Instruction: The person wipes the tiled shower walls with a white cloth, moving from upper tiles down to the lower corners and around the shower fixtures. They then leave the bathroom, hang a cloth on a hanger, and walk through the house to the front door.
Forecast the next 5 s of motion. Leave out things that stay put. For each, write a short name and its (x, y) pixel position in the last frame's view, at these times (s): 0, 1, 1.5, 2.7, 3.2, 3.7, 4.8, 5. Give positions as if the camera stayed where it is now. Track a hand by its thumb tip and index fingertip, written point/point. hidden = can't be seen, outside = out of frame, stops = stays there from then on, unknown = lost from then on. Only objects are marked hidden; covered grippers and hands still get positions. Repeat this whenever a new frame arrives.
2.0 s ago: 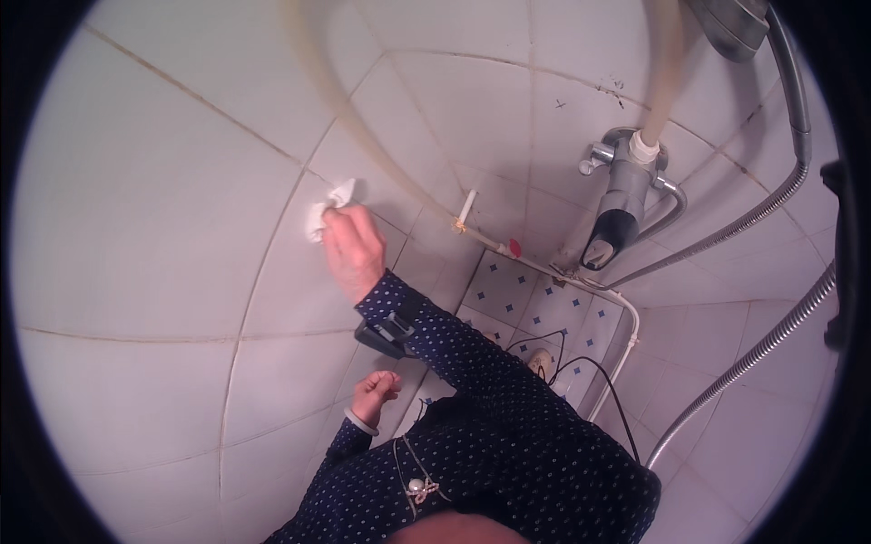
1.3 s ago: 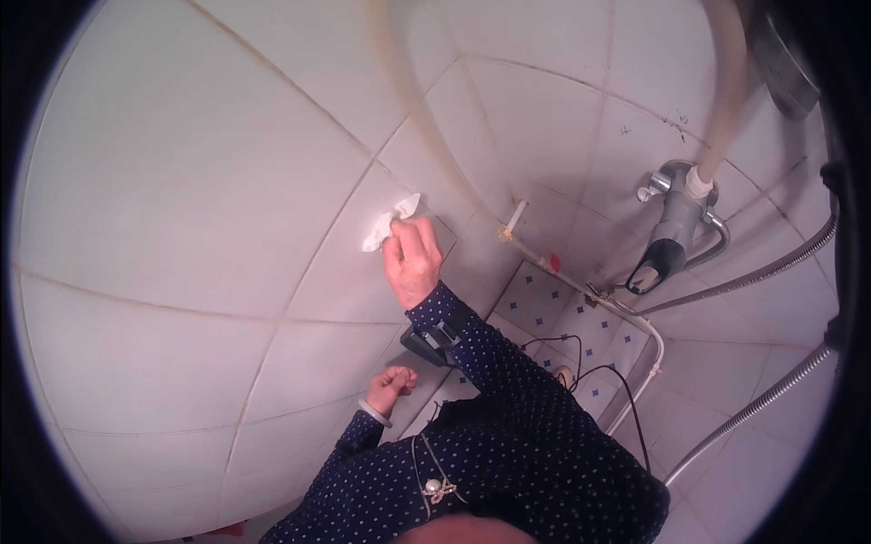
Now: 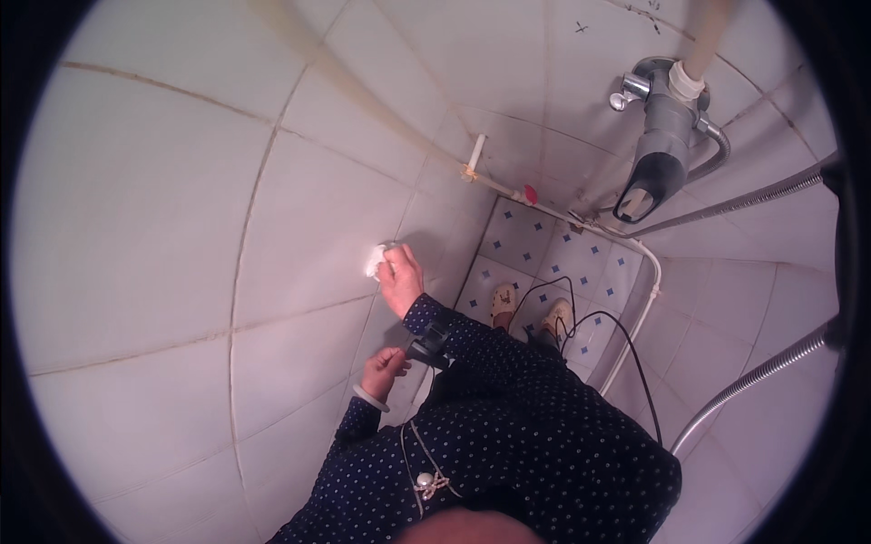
crumpled white wipe: (381, 257) (440, 197) (534, 154) (576, 150) (582, 168) (604, 128) (580, 103) (589, 70)
left hand: (402, 358)/(406, 354) (407, 354)/(413, 355) (427, 336)/(431, 339) (447, 313)/(451, 317) (445, 318)/(449, 322) (462, 300)/(464, 306) (463, 294)/(463, 298) (460, 295)/(461, 299)
right hand: (380, 254)/(381, 249) (441, 197)/(442, 197) (535, 152)/(533, 152) (573, 155)/(572, 148) (585, 163)/(586, 162) (620, 130)/(617, 124) (588, 107)/(586, 104) (603, 77)/(592, 77)

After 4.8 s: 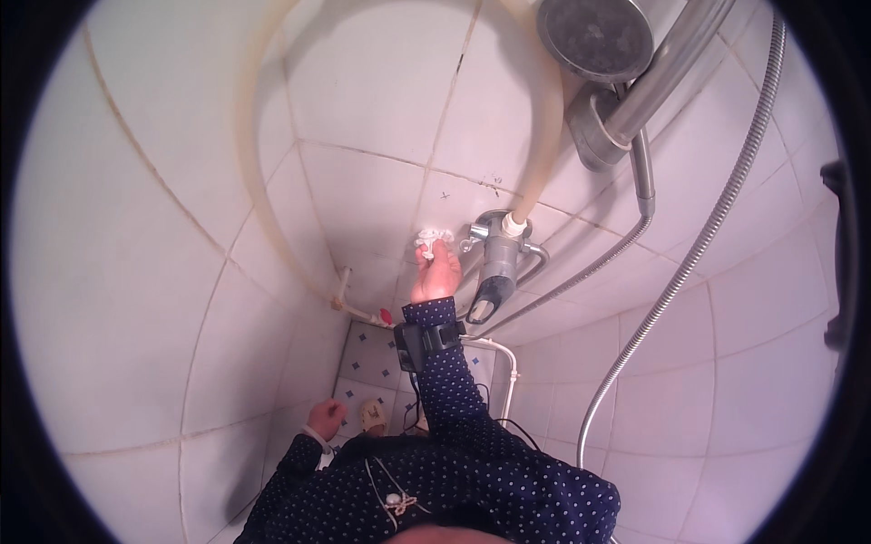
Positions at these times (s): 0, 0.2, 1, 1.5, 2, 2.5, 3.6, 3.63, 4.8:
crumpled white wipe: (433, 239) (443, 217) (406, 237) (403, 228) (389, 218) (336, 226) (274, 142) (274, 121) (403, 282)
left hand: (342, 407)/(342, 411) (340, 408)/(341, 412) (341, 411)/(341, 416) (346, 401)/(346, 404) (332, 407)/(332, 410) (333, 415)/(334, 416) (317, 441)/(319, 444) (317, 440)/(319, 443) (396, 293)/(402, 276)
right hand: (439, 242)/(437, 239) (453, 222)/(445, 222) (420, 238)/(411, 231) (405, 225)/(410, 214) (396, 210)/(400, 211) (349, 222)/(350, 219) (284, 146)/(282, 143) (284, 136)/(283, 131) (424, 290)/(420, 272)

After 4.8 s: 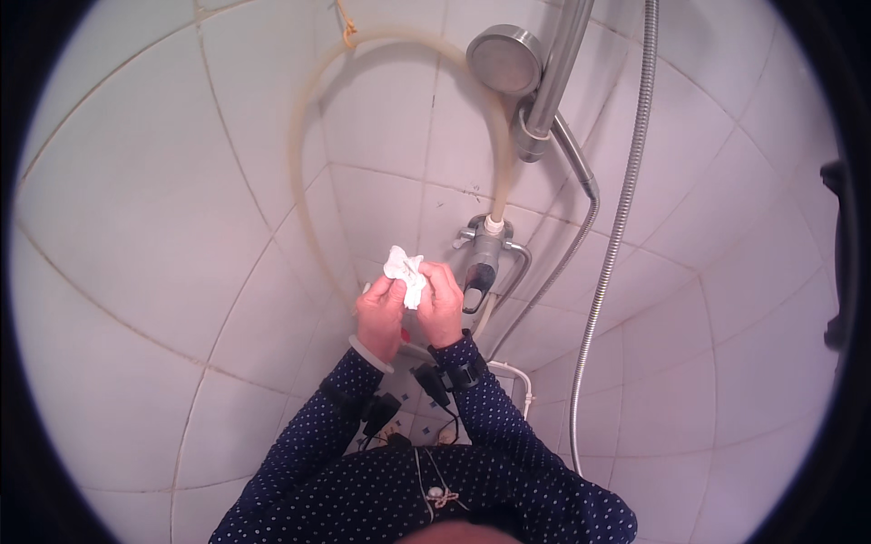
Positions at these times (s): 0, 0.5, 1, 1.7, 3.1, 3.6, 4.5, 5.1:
crumpled white wipe: (406, 275) (373, 130) (386, 129) (400, 191) (431, 228) (433, 291) (431, 316) (430, 328)
left hand: (400, 284)/(406, 272) (361, 134)/(363, 126) (377, 136)/(379, 131) (406, 191)/(406, 186) (436, 241)/(442, 235) (431, 298)/(431, 296) (435, 321)/(434, 320) (429, 325)/(426, 328)
right hand: (422, 280)/(419, 265) (443, 313)/(438, 299) (460, 353)/(452, 346) (465, 357)/(457, 353) (471, 372)/(463, 367) (479, 394)/(472, 388) (500, 418)/(494, 416) (487, 411)/(481, 409)

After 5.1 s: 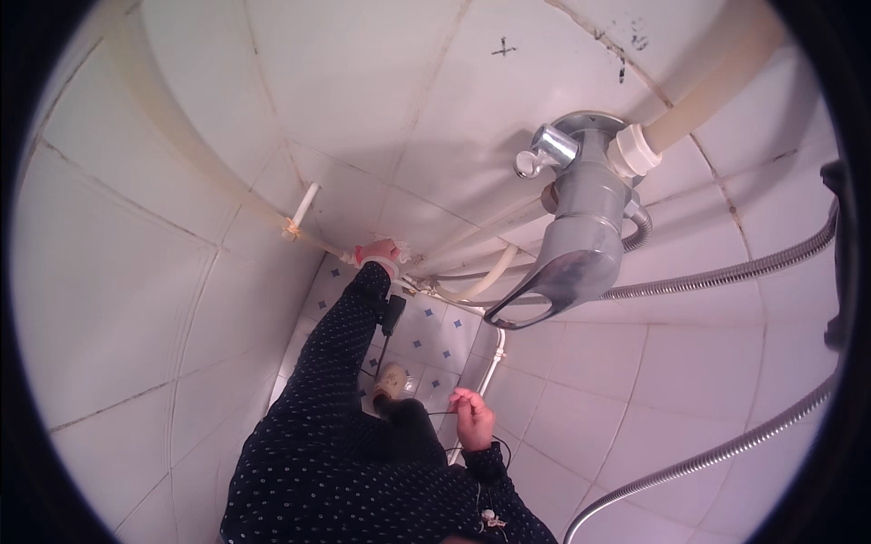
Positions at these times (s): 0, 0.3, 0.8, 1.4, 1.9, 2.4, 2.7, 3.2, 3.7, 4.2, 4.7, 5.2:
crumpled white wipe: (396, 250) (376, 205) (324, 295) (314, 212) (313, 222) (314, 212) (314, 215) (324, 221) (231, 276) (229, 304) (256, 268) (170, 306)
left hand: (395, 247)/(391, 249) (367, 207)/(371, 201) (319, 300)/(327, 282) (300, 395)/(304, 393) (301, 400)/(306, 399) (295, 396)/(299, 395) (295, 395)/(300, 394) (297, 393)/(302, 391) (275, 483)/(278, 479) (248, 514)/(250, 510) (225, 515)/(228, 510) (240, 494)/(243, 488)
right hand: (463, 398)/(455, 392) (450, 376)/(440, 368) (333, 317)/(336, 291) (313, 215)/(312, 207) (310, 223)/(310, 219) (310, 212)/(307, 210) (313, 213)/(308, 211) (325, 216)/(322, 215) (234, 277)/(238, 271) (234, 303)/(236, 305) (250, 274)/(250, 279) (167, 315)/(173, 312)

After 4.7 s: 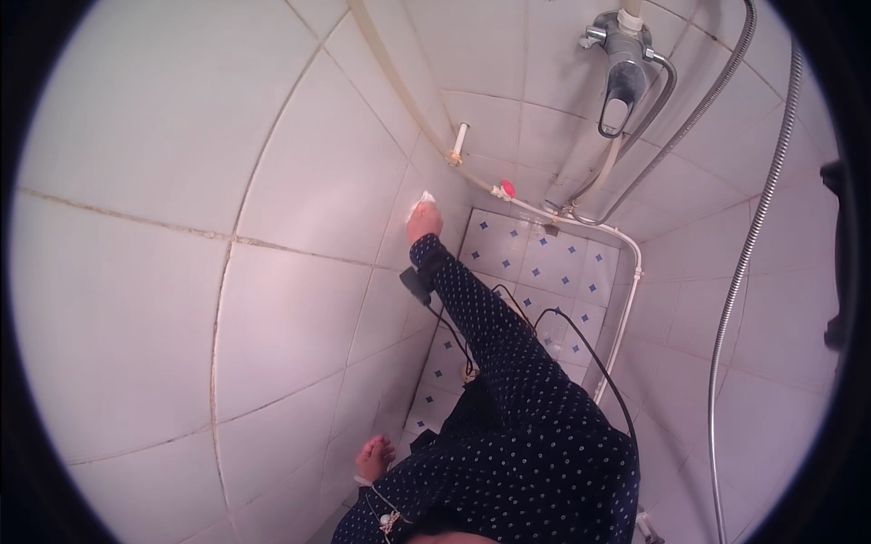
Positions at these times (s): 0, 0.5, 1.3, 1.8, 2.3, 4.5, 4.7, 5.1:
crumpled white wipe: (421, 203) (367, 206) (369, 196) (340, 209) (371, 109) (294, 443) (313, 467) (326, 514)
left hand: (377, 442)/(381, 438) (401, 409)/(404, 406) (392, 406)/(396, 403) (399, 409)/(403, 406) (401, 386)/(405, 384) (417, 511)/(417, 507) outside outside
right hand: (416, 208)/(416, 213) (364, 214)/(369, 211) (368, 194)/(374, 197) (345, 203)/(351, 202) (371, 118)/(379, 122) (293, 435)/(291, 437) (312, 466)/(310, 467) (327, 515)/(327, 516)

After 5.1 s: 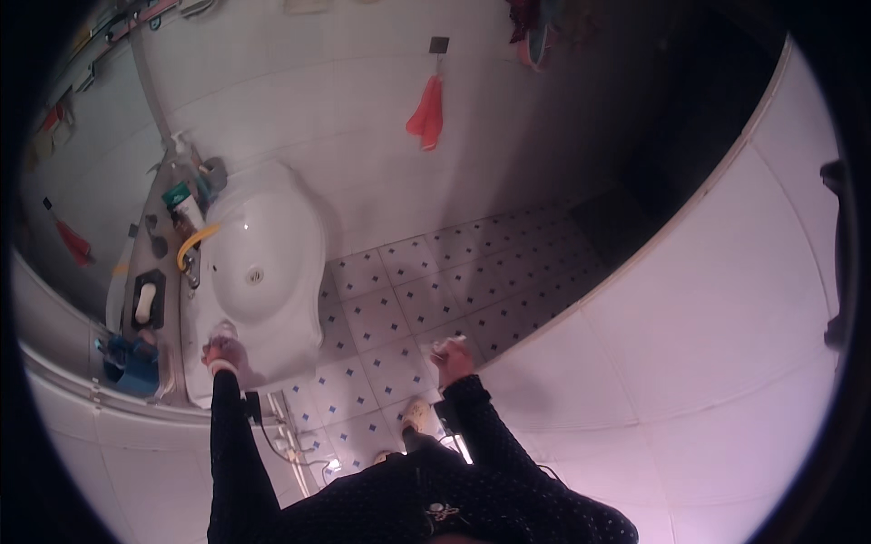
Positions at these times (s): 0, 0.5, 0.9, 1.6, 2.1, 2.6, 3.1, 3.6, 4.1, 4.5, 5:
crumpled white wipe: (448, 344) (393, 240) (477, 237) (578, 272) (625, 227) (652, 206) (672, 169) hidden hidden hidden hidden
pale pink cloth: (223, 337) (364, 320) (346, 250) (501, 172) (598, 121) (661, 82) (655, 53) (682, 90) (700, 121) (719, 130) (731, 125)
left hand: (237, 346)/(226, 338) (357, 339)/(350, 332) (346, 273)/(341, 262) (487, 184)/(482, 184) (583, 133)/(583, 125) (653, 85)/(662, 73) (650, 47)/(660, 41) (663, 96)/(666, 88) (692, 127)/(694, 125) (712, 130)/(715, 133) (734, 119)/(739, 123)
right hand: (445, 344)/(444, 341) (398, 236)/(396, 238) (473, 236)/(473, 240) (575, 270)/(576, 272) (628, 226)/(627, 227) (656, 205)/(656, 208) (675, 167)/(675, 168) (694, 168)/(695, 170) (715, 167)/(715, 169) (724, 159)/(725, 161) (734, 144)/(735, 146)

